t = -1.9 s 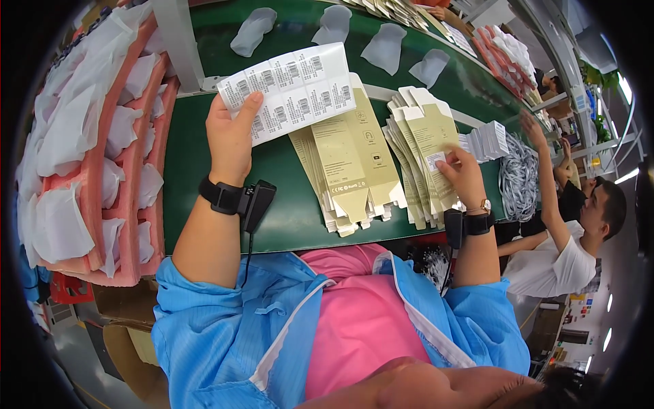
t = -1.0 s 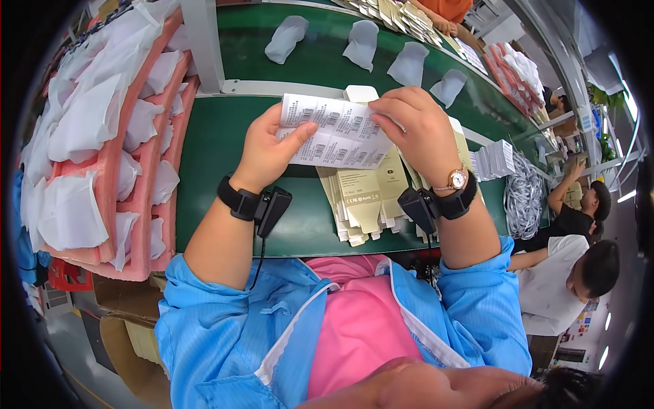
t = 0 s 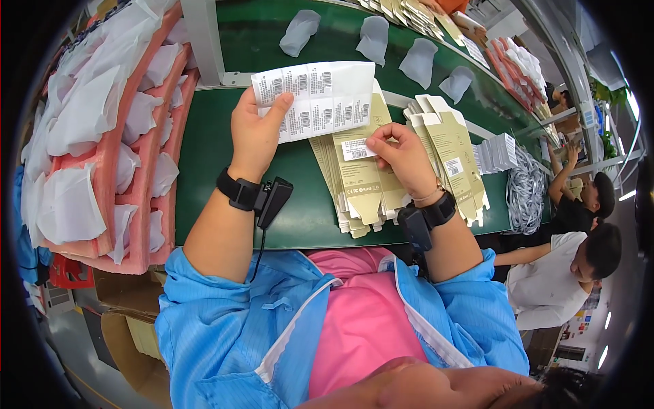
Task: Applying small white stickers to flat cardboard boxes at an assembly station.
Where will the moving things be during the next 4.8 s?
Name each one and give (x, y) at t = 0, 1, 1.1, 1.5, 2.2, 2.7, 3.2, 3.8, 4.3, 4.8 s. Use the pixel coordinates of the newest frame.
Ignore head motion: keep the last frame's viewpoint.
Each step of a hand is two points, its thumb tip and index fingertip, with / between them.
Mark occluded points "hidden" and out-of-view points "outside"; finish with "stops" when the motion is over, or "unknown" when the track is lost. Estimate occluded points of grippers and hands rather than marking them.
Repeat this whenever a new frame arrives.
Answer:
white label backing sheet: hidden (312, 85) (313, 87) (325, 103) (338, 127) (307, 92) (308, 91) (309, 89) (309, 88) (337, 117)
flat olive cardboard box: (370, 164) (436, 122) (454, 123) (447, 151) (455, 154) (455, 154) (455, 154) (455, 154) hidden hidden
flat olive cardboard box: hidden (371, 159) (371, 159) (371, 159) (371, 159) (371, 159) (371, 159) (368, 162) (455, 144) (456, 154)
small white barcode sticker: (357, 149) (434, 145) (457, 150) (451, 164) (453, 165) (455, 165) (455, 165) (455, 165) hidden hidden
small white barcode sticker: hidden (308, 65) (311, 66) (327, 83) (355, 113) (353, 140) (355, 146) (355, 149) (453, 155) (454, 160)
small white barcode sticker: hidden (280, 73) (283, 74) (301, 86) (336, 109) (281, 77) (282, 77) (284, 76) (278, 74) (319, 97)
small white barcode sticker: hidden (252, 82) (254, 82) (271, 91) (310, 106) (255, 87) (255, 86) (256, 85) (250, 85) (286, 98)
right hand: (368, 142)/(372, 140) (444, 141)/(453, 134) (462, 147)/(471, 139) (451, 170)/(460, 151) (362, 109)/(362, 97) (369, 139)/(372, 134) (370, 137)/(369, 139) (366, 143)/(371, 141) (460, 156)/(463, 146) (434, 152)/(435, 117)

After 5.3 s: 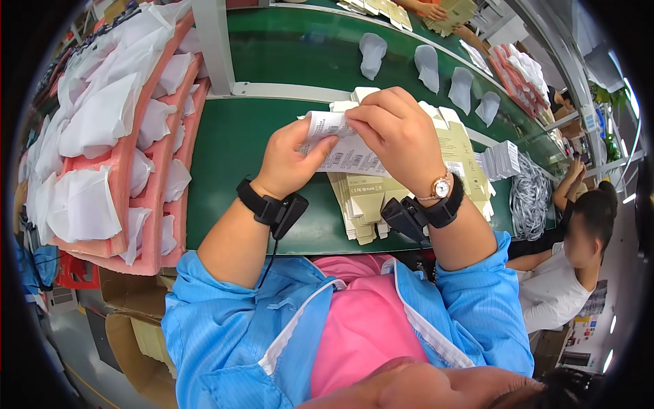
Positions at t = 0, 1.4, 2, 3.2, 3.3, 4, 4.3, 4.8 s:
white label backing sheet: (345, 144) (316, 103) (326, 108) (333, 149) (333, 146) (309, 87) stops
flat olive cardboard box: (374, 186) (374, 186) (458, 142) (454, 159) stops
flat olive cardboard box: hidden hidden (363, 189) (363, 189) (363, 189) (363, 189) (363, 189) (372, 168)
small white barcode sticker: (342, 126) (354, 157) (458, 153) (452, 166) stops
small white barcode sticker: (322, 125) (264, 104) (275, 105) (333, 130) (331, 138) (356, 158) stops
left hand: (334, 141)/(333, 125) (258, 100)/(274, 92) (266, 102)/(281, 93) (330, 138)/(334, 132) (322, 130)/(328, 125) (265, 101)/(266, 89) (268, 101)/(268, 89) (262, 101)/(263, 89)
right hand: (358, 123)/(356, 113) (365, 152)/(368, 150) (464, 152)/(468, 149) (351, 146)/(343, 136) (352, 150)/(344, 141) (368, 147)/(369, 149) (367, 150)/(367, 152) (370, 155)/(374, 149)

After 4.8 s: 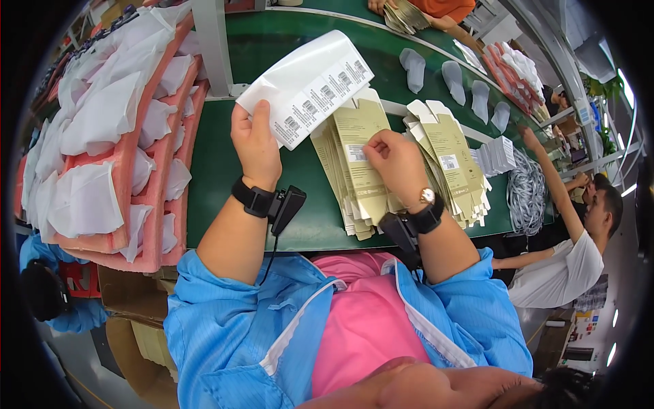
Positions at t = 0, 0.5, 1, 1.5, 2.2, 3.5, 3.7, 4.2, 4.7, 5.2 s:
white label backing sheet: (306, 87) (306, 85) (309, 92) (312, 97) (335, 112) (371, 148) (370, 155) (359, 160) (359, 164) (355, 164)
flat olive cardboard box: (369, 162) (467, 142) (451, 157) (461, 154) stops
small white barcode sticker: (357, 153) (464, 150) (451, 163) stops
small white barcode sticker: hidden hidden hidden hidden hidden (421, 132) (420, 132) (410, 134) stops
small white barcode sticker: hidden hidden hidden hidden hidden (404, 135) (399, 136) (385, 132) stops
small white barcode sticker: hidden hidden hidden hidden hidden (386, 135) (377, 138) (360, 130) stops
small white barcode sticker: hidden hidden hidden hidden hidden (360, 134) (351, 138) (334, 128) stops
left hand: (261, 101)/(261, 90) (256, 103)/(259, 91) (259, 107)/(262, 95) (261, 109)/(265, 96) (280, 105)/(288, 97) (298, 133)/(327, 112) (333, 145)/(337, 123) (323, 129)/(326, 122) stops
right hand: (367, 153)/(371, 147) (467, 153)/(473, 146) (453, 174)/(461, 155) (445, 187)/(451, 163) (458, 185)/(466, 158) (411, 141)/(418, 110) (404, 140)/(413, 112) (403, 142)/(416, 103) (401, 153)/(412, 98) (408, 137)/(407, 116)

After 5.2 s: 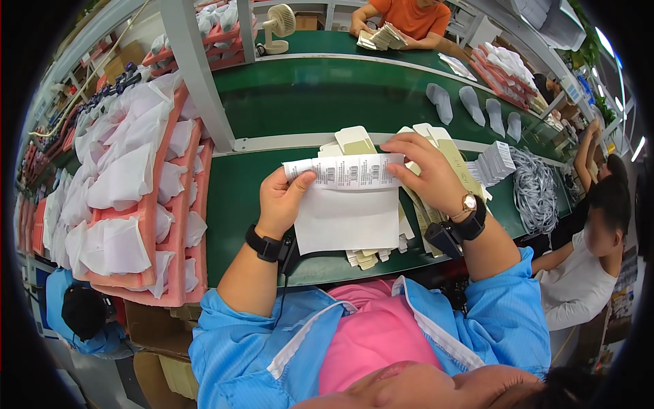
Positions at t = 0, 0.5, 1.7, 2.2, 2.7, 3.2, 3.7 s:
white label backing sheet: (346, 201) (342, 198) hidden (290, 146) (307, 155) (318, 162) (334, 190)
flat olive cardboard box: (367, 197) (367, 197) (367, 197) (399, 160) (448, 177) (446, 169) (446, 169)
small white barcode sticker: (392, 169) (383, 156) (345, 200) (398, 173) (449, 183) stops
small white barcode sticker: (371, 172) (360, 165) hidden (271, 106) (296, 115) (315, 125) (358, 157)
small white barcode sticker: (348, 173) (337, 165) hidden (257, 122) (280, 129) (296, 135) (338, 162)
small white barcode sticker: (325, 174) (314, 165) hidden (243, 140) (262, 144) (275, 146) (316, 167)
left hand: (310, 175)/(313, 168) (299, 165)/(303, 158) unknown
right hand: (392, 168)/(387, 148) (402, 166)/(401, 160) (356, 193)/(360, 190) (416, 166)/(420, 162) (457, 196)/(461, 170) (450, 211)/(451, 183) (380, 176)/(366, 150)

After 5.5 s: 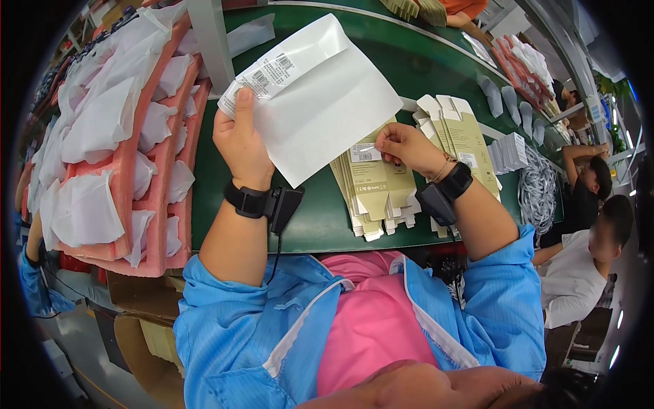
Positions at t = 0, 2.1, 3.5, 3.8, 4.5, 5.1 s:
flat olive cardboard box: hidden (379, 165) (379, 165) (379, 165) (379, 165) (424, 131)
small white barcode sticker: (365, 152) hidden hidden (469, 157) (469, 157) hidden
small white barcode sticker: (280, 66) hidden (398, 110) (369, 144) (362, 154) (419, 144)
small white barcode sticker: (257, 82) hidden (270, 90) (252, 83) stops
right hand: (379, 145)/(379, 148) (452, 183)/(453, 158) (390, 122)/(392, 115) (388, 137)/(392, 134) (372, 148)/(375, 147) (430, 142)/(434, 138)

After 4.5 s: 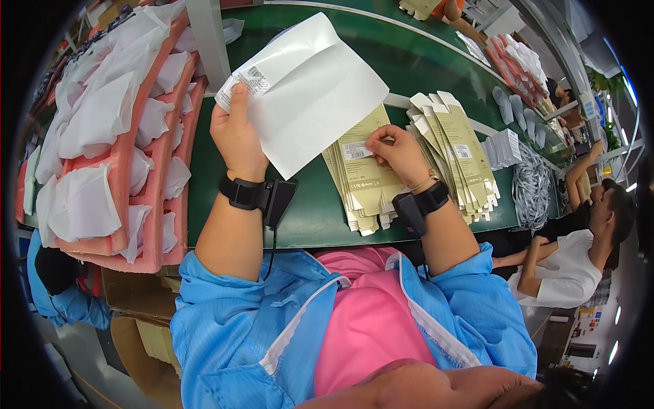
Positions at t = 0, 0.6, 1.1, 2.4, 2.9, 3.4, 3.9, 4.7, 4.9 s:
white label backing sheet: (298, 91) (297, 90) (323, 107) (292, 85) (302, 90) (299, 87) (306, 92) (346, 120) (346, 152)
flat olive cardboard box: (372, 162) (418, 126) (457, 151) (460, 147) (460, 147) (460, 147) hidden hidden hidden
flat olive cardboard box: hidden (376, 166) (376, 166) (376, 166) (376, 166) (382, 153) (468, 150) (481, 156) (481, 156)
small white barcode sticker: (357, 150) (413, 138) (456, 158) (461, 153) (461, 153) (461, 153) hidden hidden hidden
small white barcode sticker: (245, 80) (243, 80) (280, 85) (366, 132) (357, 154) (369, 151) (466, 158) (481, 163) (481, 163)
right hand: (366, 144)/(369, 143) (425, 137)/(428, 133) (457, 168)/(462, 148) (383, 133)/(386, 128) (367, 148)/(366, 148) (378, 150)/(384, 146) (465, 162)/(472, 154) (399, 151)/(398, 123) (340, 120)/(328, 100)

